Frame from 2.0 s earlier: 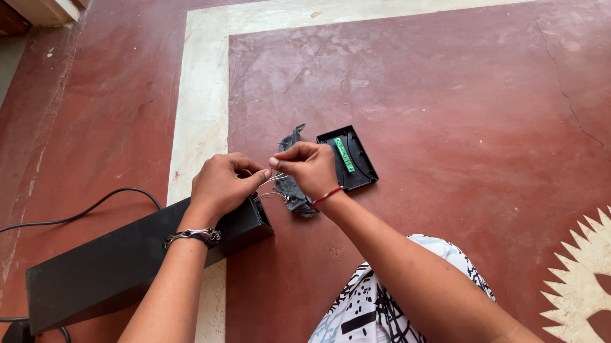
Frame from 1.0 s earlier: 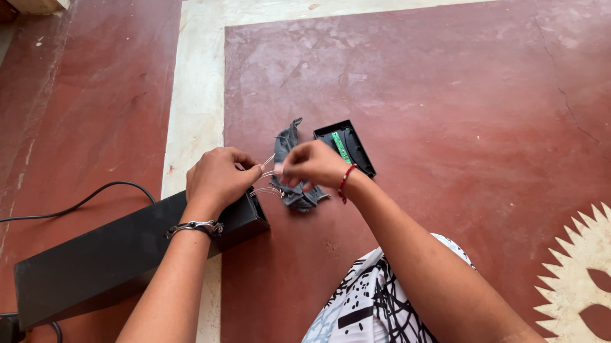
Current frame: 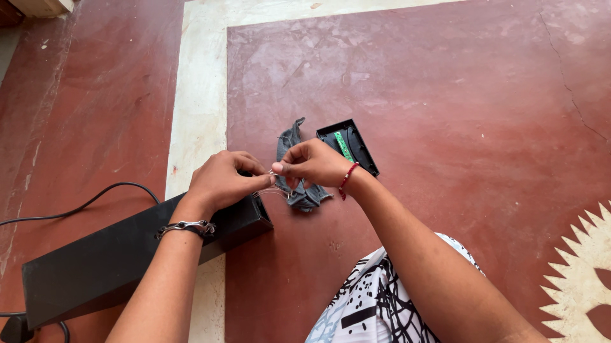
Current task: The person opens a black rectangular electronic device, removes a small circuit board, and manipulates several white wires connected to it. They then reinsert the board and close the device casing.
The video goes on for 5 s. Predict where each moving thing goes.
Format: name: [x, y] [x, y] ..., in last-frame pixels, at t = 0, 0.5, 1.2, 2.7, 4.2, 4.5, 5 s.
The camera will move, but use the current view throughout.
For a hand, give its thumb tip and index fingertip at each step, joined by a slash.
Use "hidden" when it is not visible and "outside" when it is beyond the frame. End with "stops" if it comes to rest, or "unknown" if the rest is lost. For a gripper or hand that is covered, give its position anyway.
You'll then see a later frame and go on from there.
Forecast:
left hand: [273, 181]/[264, 181] [269, 172]/[264, 166] [270, 173]/[263, 171] stops
right hand: [275, 167]/[285, 178] [287, 154]/[277, 162] [277, 154]/[272, 152] [277, 192]/[279, 185] [276, 155]/[269, 156] [279, 156]/[271, 156] [272, 156]/[270, 152]

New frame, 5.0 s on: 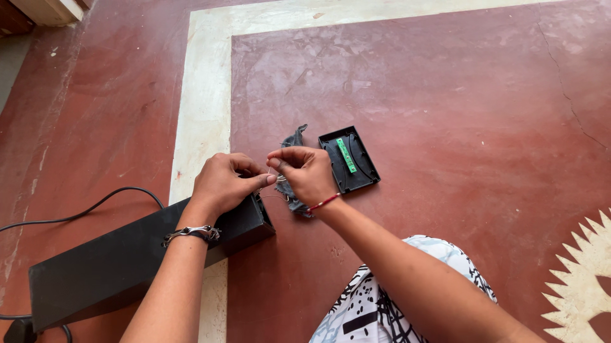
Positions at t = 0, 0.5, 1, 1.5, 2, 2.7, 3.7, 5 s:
right hand: [273, 162]/[271, 158] [276, 159]/[269, 159] [280, 151]/[275, 153] [280, 186]/[278, 179] [280, 165]/[281, 166] [275, 164]/[272, 165] [272, 158]/[275, 162] [277, 183]/[283, 180]

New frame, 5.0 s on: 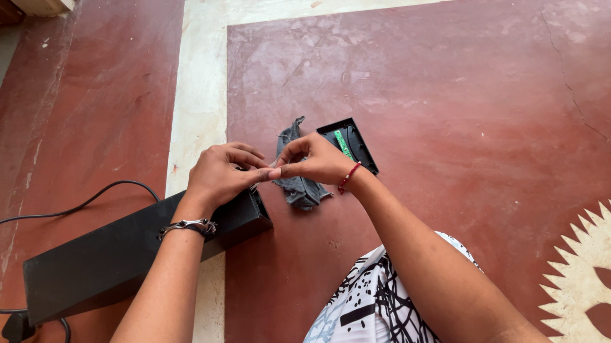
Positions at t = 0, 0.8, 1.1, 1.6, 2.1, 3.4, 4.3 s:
left hand: [277, 176]/[266, 168] [269, 173]/[262, 167] [265, 168]/[258, 165] [267, 169]/[255, 166] [268, 169]/[258, 168] [263, 180]/[255, 177] [265, 178]/[259, 177]
right hand: [277, 175]/[283, 173] [283, 161]/[270, 159] [273, 159]/[263, 154] [266, 156]/[264, 150] [275, 152]/[277, 153] [290, 157]/[281, 147] [276, 166]/[275, 145]

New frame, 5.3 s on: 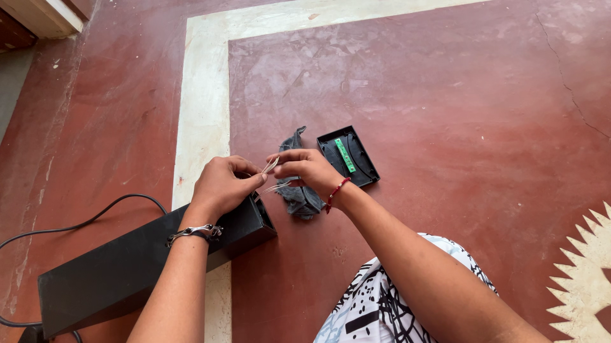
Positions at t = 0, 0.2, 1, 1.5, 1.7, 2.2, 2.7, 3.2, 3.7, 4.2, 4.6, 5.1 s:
right hand: [278, 169]/[268, 162] [271, 168]/[271, 174] [276, 165]/[274, 162] [278, 157]/[274, 158] [274, 163]/[274, 159] [283, 147]/[284, 146] [278, 166]/[275, 162] [285, 160]/[282, 151] [277, 161]/[277, 168] [274, 173]/[274, 169] [277, 166]/[282, 165] [284, 198]/[281, 193]

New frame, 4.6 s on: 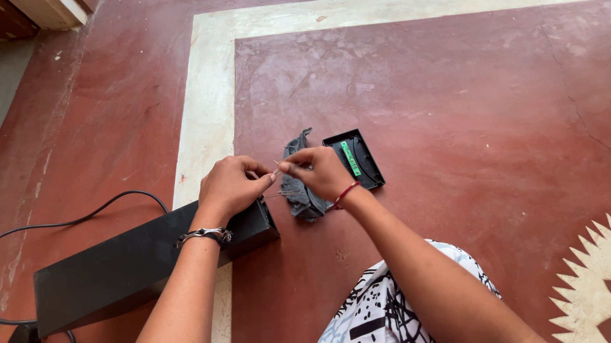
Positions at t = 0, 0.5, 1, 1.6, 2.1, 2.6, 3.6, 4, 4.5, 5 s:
left hand: [274, 178]/[268, 176] [261, 176]/[264, 171] [281, 184]/[269, 184] [273, 176]/[265, 175] [276, 180]/[266, 177] [270, 182]/[265, 177] [274, 180]/[265, 176] [266, 176]/[263, 173] stops
right hand: [281, 166]/[285, 165] [286, 199]/[282, 194] [285, 182]/[285, 182] [285, 165]/[281, 165] [277, 168]/[277, 165] [294, 168]/[288, 156] [276, 178]/[274, 158] [279, 180]/[276, 164] [275, 176]/[275, 169] [277, 169]/[273, 156]

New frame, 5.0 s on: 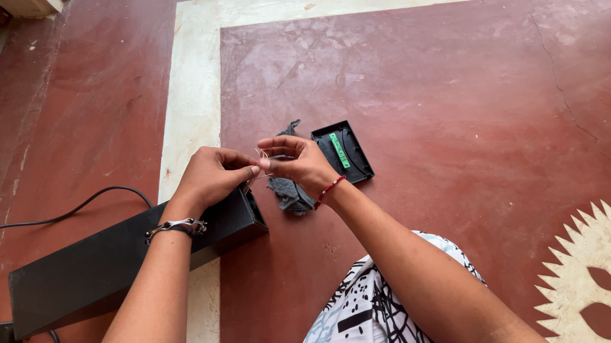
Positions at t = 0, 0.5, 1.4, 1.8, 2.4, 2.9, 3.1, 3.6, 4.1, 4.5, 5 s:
bundle of thin white wires: [260, 169] [257, 169] [256, 172] [254, 182] [257, 171] [259, 179] [260, 178] [262, 178] [259, 174] [258, 167] [258, 178]
right hand: [267, 161]/[263, 148] [267, 170]/[269, 154] [261, 165]/[260, 164] [273, 186]/[271, 179] [267, 163]/[268, 162] [271, 170]/[268, 170] [269, 170]/[266, 164] [274, 174]/[272, 171] [267, 173]/[264, 157] [268, 167]/[266, 146] [268, 174]/[265, 169]

